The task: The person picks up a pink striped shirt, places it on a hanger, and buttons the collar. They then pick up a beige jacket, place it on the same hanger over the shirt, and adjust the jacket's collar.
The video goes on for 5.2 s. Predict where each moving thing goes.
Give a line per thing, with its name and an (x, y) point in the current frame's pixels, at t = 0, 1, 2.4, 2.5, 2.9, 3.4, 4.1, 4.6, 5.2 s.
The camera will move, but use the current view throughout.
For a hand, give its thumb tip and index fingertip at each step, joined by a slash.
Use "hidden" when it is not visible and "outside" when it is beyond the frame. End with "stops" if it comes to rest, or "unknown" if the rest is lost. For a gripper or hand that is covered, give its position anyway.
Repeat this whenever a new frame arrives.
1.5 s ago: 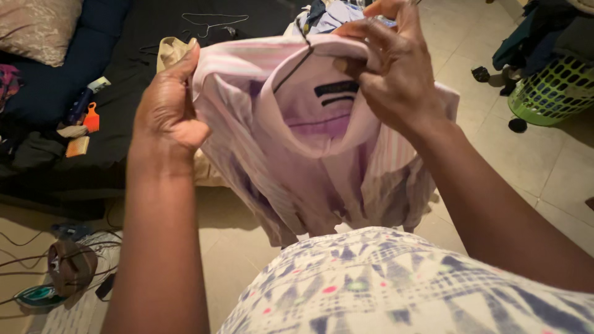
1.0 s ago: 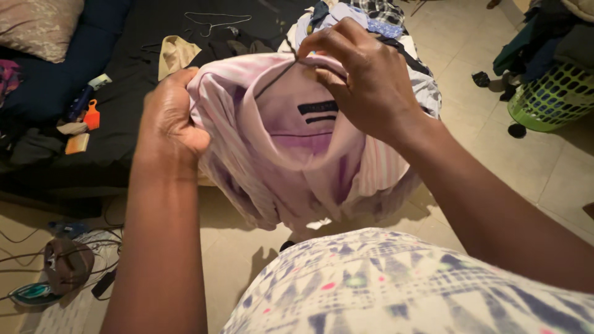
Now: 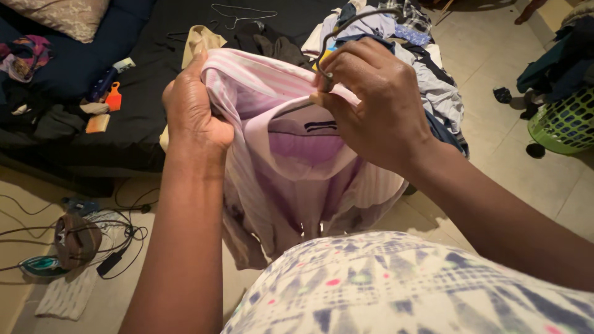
pink striped shirt: (297, 158) (300, 167) (336, 155) (342, 151) (319, 153) (326, 146) (333, 150) (329, 161) (335, 161)
wire hanger with twisted hook: (325, 79) (329, 122) (416, 56) (442, 55) (428, 45) (403, 47) (378, 66) (370, 63) (355, 62)
left hand: (198, 48)/(211, 47) (237, 105)/(244, 95) (243, 155)/(254, 151) (225, 148)/(234, 149) (177, 102)/(195, 106) (199, 121)/(200, 126) (301, 142)/(299, 146) (306, 232)/(302, 223) (340, 92)/(329, 103)
right hand: (319, 94)/(327, 86) (331, 118)/(333, 116) (406, 47)/(409, 48) (438, 45)/(437, 39) (422, 24)/(421, 29) (399, 35)/(401, 34) (375, 59)/(374, 55) (365, 69)/(366, 64) (360, 74)/(354, 65)

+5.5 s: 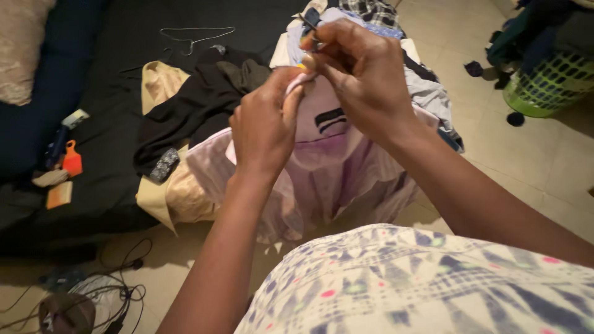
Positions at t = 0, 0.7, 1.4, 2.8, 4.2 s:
pink striped shirt: (320, 167) (284, 156) (289, 145) (240, 122) (278, 162)
wire hanger with twisted hook: (314, 46) (256, 43) (247, 44) (216, 35) (263, 107)
left hand: (305, 85)/(303, 77) (242, 65)/(237, 59) (237, 60)/(229, 53) (193, 102)/(177, 81) (254, 143)/(259, 148)
right hand: (310, 58)/(309, 40) (338, 65)/(353, 82) (352, 18)/(359, 20) (227, 45)/(246, 57) (295, 118)/(304, 113)

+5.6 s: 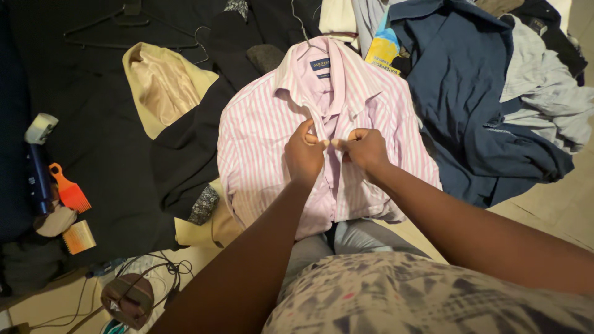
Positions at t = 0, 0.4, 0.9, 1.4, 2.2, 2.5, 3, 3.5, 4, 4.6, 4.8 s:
left hand: (326, 143)/(313, 122) (318, 143)/(321, 125) (326, 125)/(325, 127) (326, 129)/(319, 125) (322, 131)/(322, 129) (319, 134)/(322, 129) (320, 136)/(324, 128) (320, 140)/(322, 132) (332, 128)/(332, 139) (326, 121)/(326, 130) (324, 120)/(322, 135)
right hand: (334, 142)/(345, 150) (335, 118)/(339, 127) (333, 128)/(337, 133) (341, 130)/(341, 134) (337, 123)/(337, 127) (337, 124)/(337, 128) (332, 129)/(334, 128) (329, 131)/(331, 130) (335, 129)/(333, 131) (332, 126)/(336, 125) (332, 122)/(335, 123)

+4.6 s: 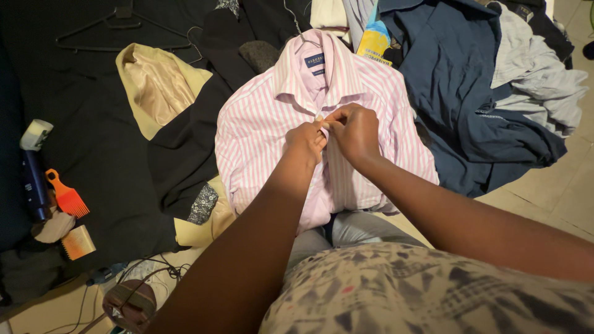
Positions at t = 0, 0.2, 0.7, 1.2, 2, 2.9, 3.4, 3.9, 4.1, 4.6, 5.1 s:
pink striped shirt: (323, 144) (326, 141) (318, 144) (325, 143) (324, 145) (326, 148) (315, 155) (332, 157) (347, 189) (368, 314) outside
wire hanger with twisted hook: (303, 41) (303, 41) (303, 41) (303, 41) (303, 41) (296, 32) (281, 32) (416, 120) outside outside outside
left hand: (320, 117)/(320, 126) (318, 116)/(317, 131) (316, 125)/(318, 139) (319, 136)/(323, 140) (329, 132)/(329, 131) (267, 100)/(254, 102) (268, 124)/(255, 126) (262, 143)/(253, 130) (270, 193)/(265, 180) (263, 275)/(252, 269) (217, 308)/(213, 306)
right hand: (326, 121)/(330, 119) (326, 118)/(329, 118) (328, 131)/(331, 128) (328, 144)/(333, 142) (335, 129)/(332, 136) (355, 113)/(359, 105) (312, 49)/(310, 38) (401, 47)/(394, 54) (456, 104)/(443, 114) outside outside

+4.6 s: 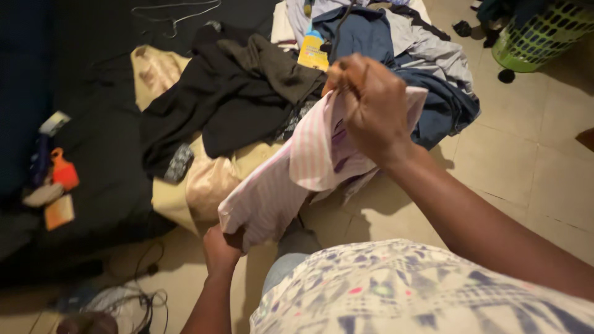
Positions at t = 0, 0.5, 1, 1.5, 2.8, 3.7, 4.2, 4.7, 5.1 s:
pink striped shirt: (306, 167) (312, 182) (354, 252) (345, 234) (275, 189) (357, 208) (295, 182) (328, 191) (334, 195)
wire hanger with twisted hook: (336, 70) (378, 108) (427, 154) (381, 186) (171, 120) (319, 129) (270, 136) (288, 144) (329, 121)
left hand: (243, 225)/(234, 229) (201, 301)/(196, 307) (207, 307)/(202, 310) (266, 193)/(254, 172) (166, 145)/(166, 118) (315, 141)/(300, 127) (258, 153)/(255, 133) (284, 152)/(273, 141) (323, 142)/(303, 118)
right hand: (340, 75)/(339, 79) (411, 92)/(400, 107) (433, 142)/(417, 152) (372, 160)/(369, 166) (434, 180)/(430, 169) (443, 183)/(446, 157) (417, 178)/(423, 170) (413, 113)/(402, 110) (336, 98)/(330, 101)

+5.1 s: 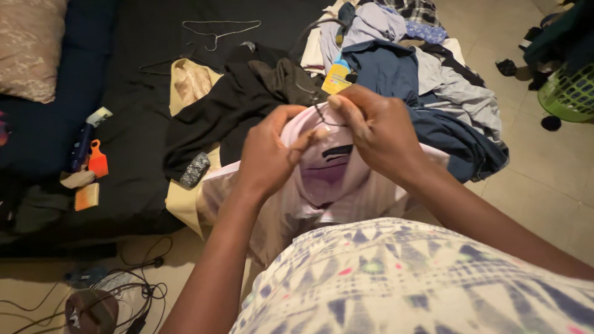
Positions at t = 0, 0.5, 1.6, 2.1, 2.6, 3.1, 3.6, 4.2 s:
pink striped shirt: (325, 186) (341, 180) (344, 157) (332, 158) (324, 146) (327, 144) (344, 136) (327, 143)
wire hanger with twisted hook: (321, 116) (337, 122) (363, 56) (336, 100) (331, 117) (337, 119) (339, 117) (332, 89)
black garment with patterned cuffs: (223, 111) (223, 111) (223, 111) (223, 111) (223, 111) (276, 104) (348, 67) (368, 103)
left hand: (321, 137)/(308, 116) (247, 198)/(255, 189) (233, 320)/(228, 331) (224, 178)/(222, 184) (260, 140)/(265, 166) (286, 120)/(293, 123) outside (218, 154)/(222, 150)
right hand: (335, 100)/(334, 104) (340, 112)/(348, 104) (361, 61)/(379, 62) (338, 106)/(343, 102) (334, 124)/(343, 124) (337, 126)/(347, 126) (340, 122)/(348, 123) (329, 96)/(336, 96)

